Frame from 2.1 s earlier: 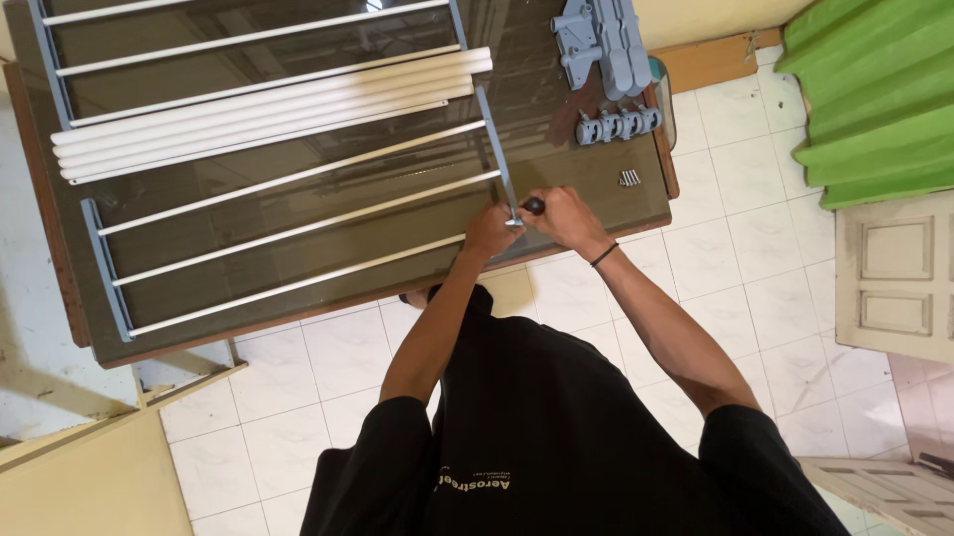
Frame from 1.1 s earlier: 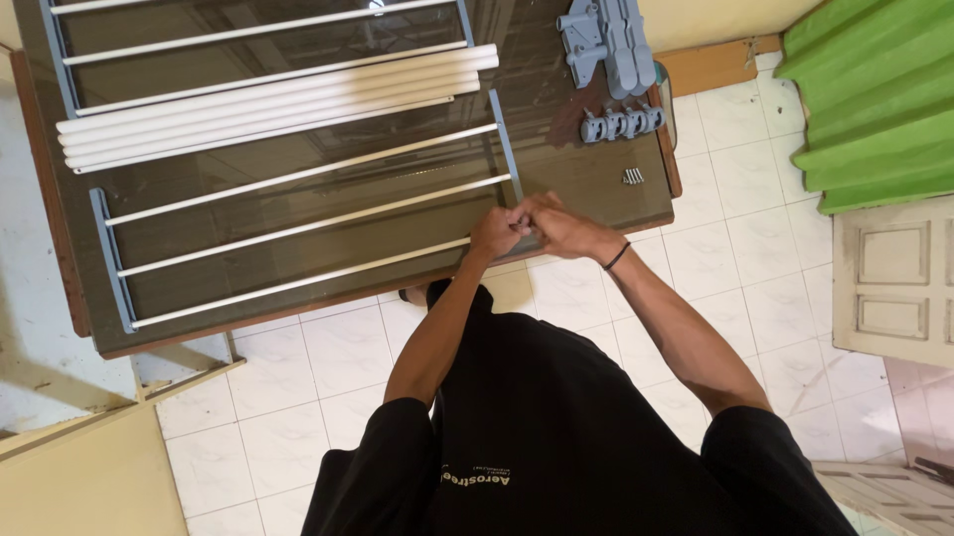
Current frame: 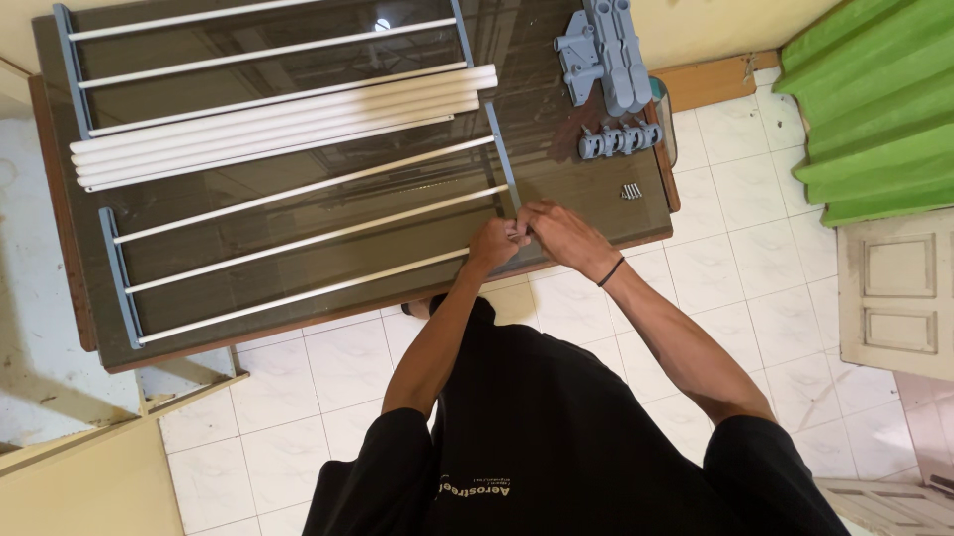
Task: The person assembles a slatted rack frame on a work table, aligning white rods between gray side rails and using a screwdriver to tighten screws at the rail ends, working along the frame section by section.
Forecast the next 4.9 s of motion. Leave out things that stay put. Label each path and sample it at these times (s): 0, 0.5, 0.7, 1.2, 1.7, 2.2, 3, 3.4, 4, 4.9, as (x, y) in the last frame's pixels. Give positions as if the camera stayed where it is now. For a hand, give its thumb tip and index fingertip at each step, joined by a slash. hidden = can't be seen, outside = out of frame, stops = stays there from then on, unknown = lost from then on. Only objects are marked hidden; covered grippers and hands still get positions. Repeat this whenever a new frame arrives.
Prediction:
right hand: (538, 236)/(526, 228) (544, 247)/(526, 229) (528, 225)/(540, 211) (517, 228)/(527, 205) (524, 239)/(536, 212) (511, 229)/(517, 215) (537, 214)/(540, 200) (540, 226)/(543, 223) (518, 221)/(533, 211) (538, 227)/(517, 217)

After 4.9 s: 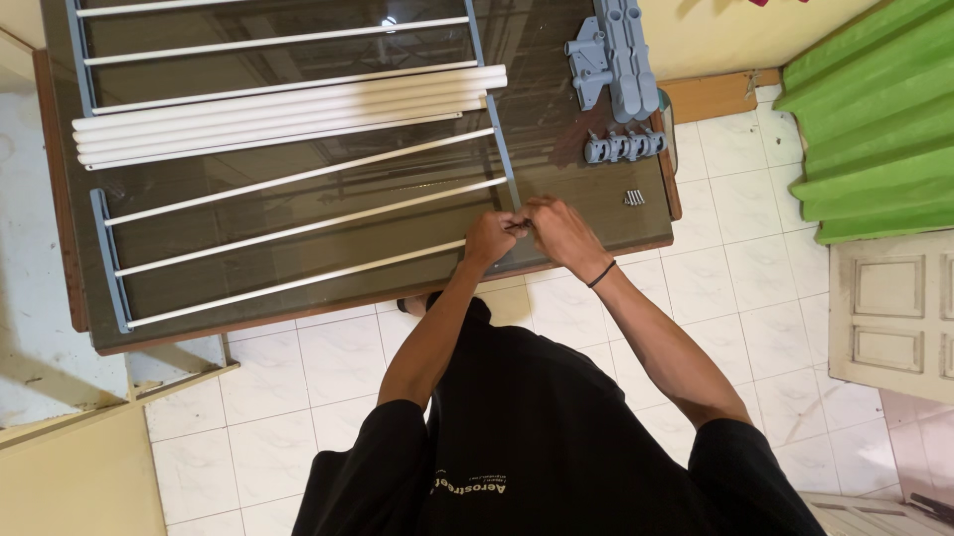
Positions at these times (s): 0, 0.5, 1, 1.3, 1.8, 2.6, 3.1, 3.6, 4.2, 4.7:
right hand: (540, 229)/(520, 219) (535, 242)/(522, 227) (543, 233)/(520, 219) (540, 213)/(529, 191) (547, 221)/(537, 208) (518, 234)/(517, 218) (529, 209)/(536, 204) (546, 203)/(558, 206) (544, 219)/(528, 200) (540, 218)/(538, 210)

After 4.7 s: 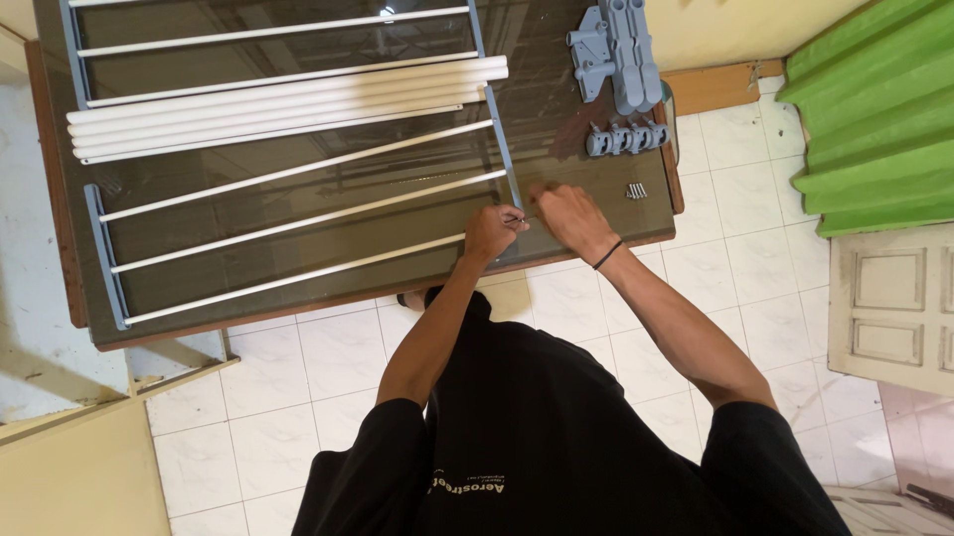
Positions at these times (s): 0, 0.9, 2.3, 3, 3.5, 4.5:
black-handled screwdriver: (534, 213) (532, 225) (526, 219) (522, 221) (512, 213) (512, 213)
left hand: (528, 226)/(522, 216) (520, 232)/(513, 221) (491, 237)/(492, 227) (494, 236)/(497, 223) (506, 241)/(504, 226) (526, 240)/(527, 230)
right hand: (541, 211)/(539, 203) (541, 231)/(530, 221) (532, 231)/(533, 217) (526, 229)/(532, 214) (521, 241)/(517, 233) (594, 210)/(594, 207)

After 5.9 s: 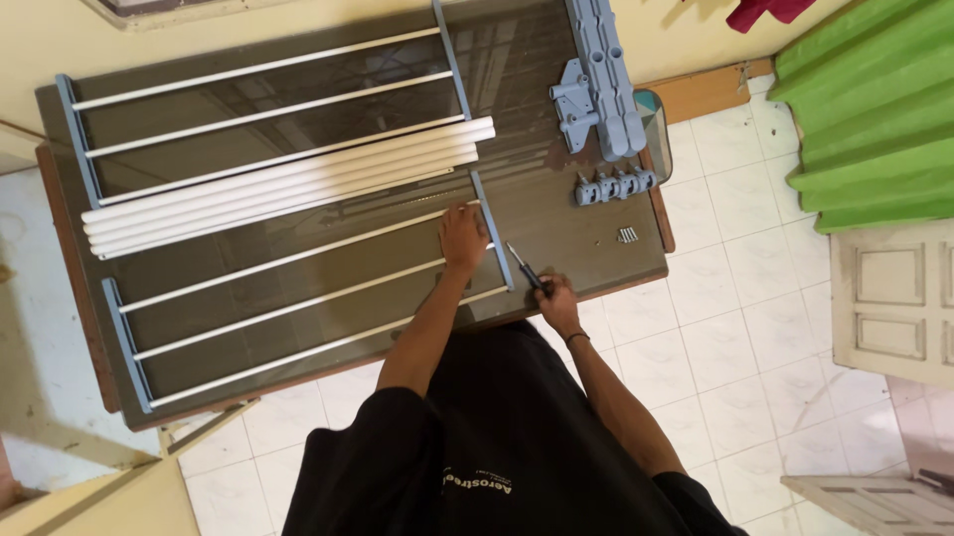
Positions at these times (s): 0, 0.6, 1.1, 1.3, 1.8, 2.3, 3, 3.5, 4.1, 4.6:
rack frame with three white rods and gray rails: (315, 301) (309, 318) (304, 321) (294, 318) (292, 322) stops
black-handled screwdriver: (528, 271) (532, 262) (504, 228) stops
left hand: (479, 226)/(477, 207) (488, 226)/(486, 227) (485, 223)/(484, 225) (484, 220)/(484, 217) (485, 221)/(482, 214) (489, 222)/(479, 218) (489, 224)/(485, 215) (484, 225)/(484, 216) (486, 219)/(487, 218) (482, 218)/(482, 208)
right hand: (536, 288)/(541, 276) (538, 267)/(536, 259) (519, 233)/(519, 226) (512, 234)/(513, 225) (512, 238)/(512, 227) (513, 233)/(514, 230) (508, 225)/(500, 242) (500, 237)/(496, 226) (507, 227)/(511, 229) (500, 227)/(505, 226)

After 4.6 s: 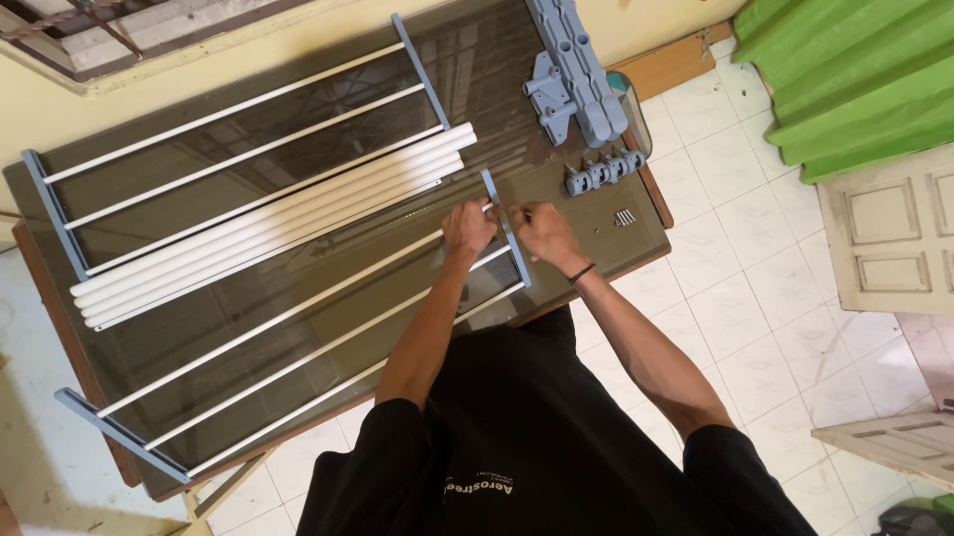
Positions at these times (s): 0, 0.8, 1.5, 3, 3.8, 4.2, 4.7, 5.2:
rack frame with three white rods and gray rails: (328, 347) (325, 345) (324, 345) (312, 339) (311, 338) (312, 335) (314, 338) (323, 343)
left hand: (492, 210)/(490, 200) (495, 206)/(491, 198) (491, 205)/(489, 200) (489, 204)/(488, 199) (483, 207)/(483, 198) (491, 197)/(479, 173) (488, 194)/(490, 186) (491, 197)/(489, 180)
right hand: (516, 214)/(519, 214) (534, 206)/(533, 212) (522, 210)/(519, 213) (527, 212)/(520, 219) (513, 221)/(509, 218) (529, 208)/(519, 209) (512, 218)/(512, 201) (519, 206)/(514, 204)

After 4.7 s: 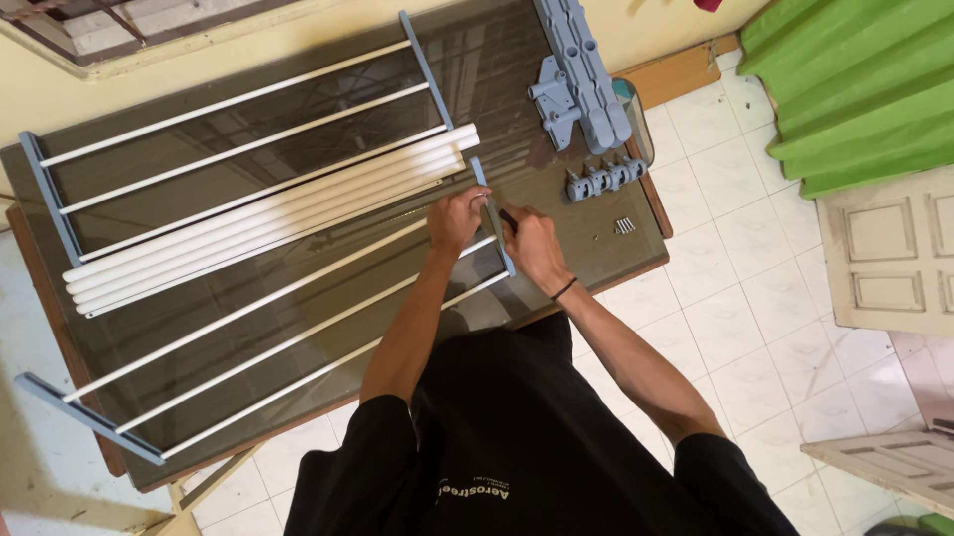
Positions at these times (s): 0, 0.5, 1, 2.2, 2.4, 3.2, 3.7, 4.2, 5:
right hand: (507, 223)/(507, 205) (515, 210)/(511, 208) (523, 198)/(513, 199) (505, 218)/(504, 216) (519, 205)/(514, 206) (509, 212)/(509, 217) (509, 207)/(507, 208) (503, 216)/(509, 208) (505, 217)/(513, 213)

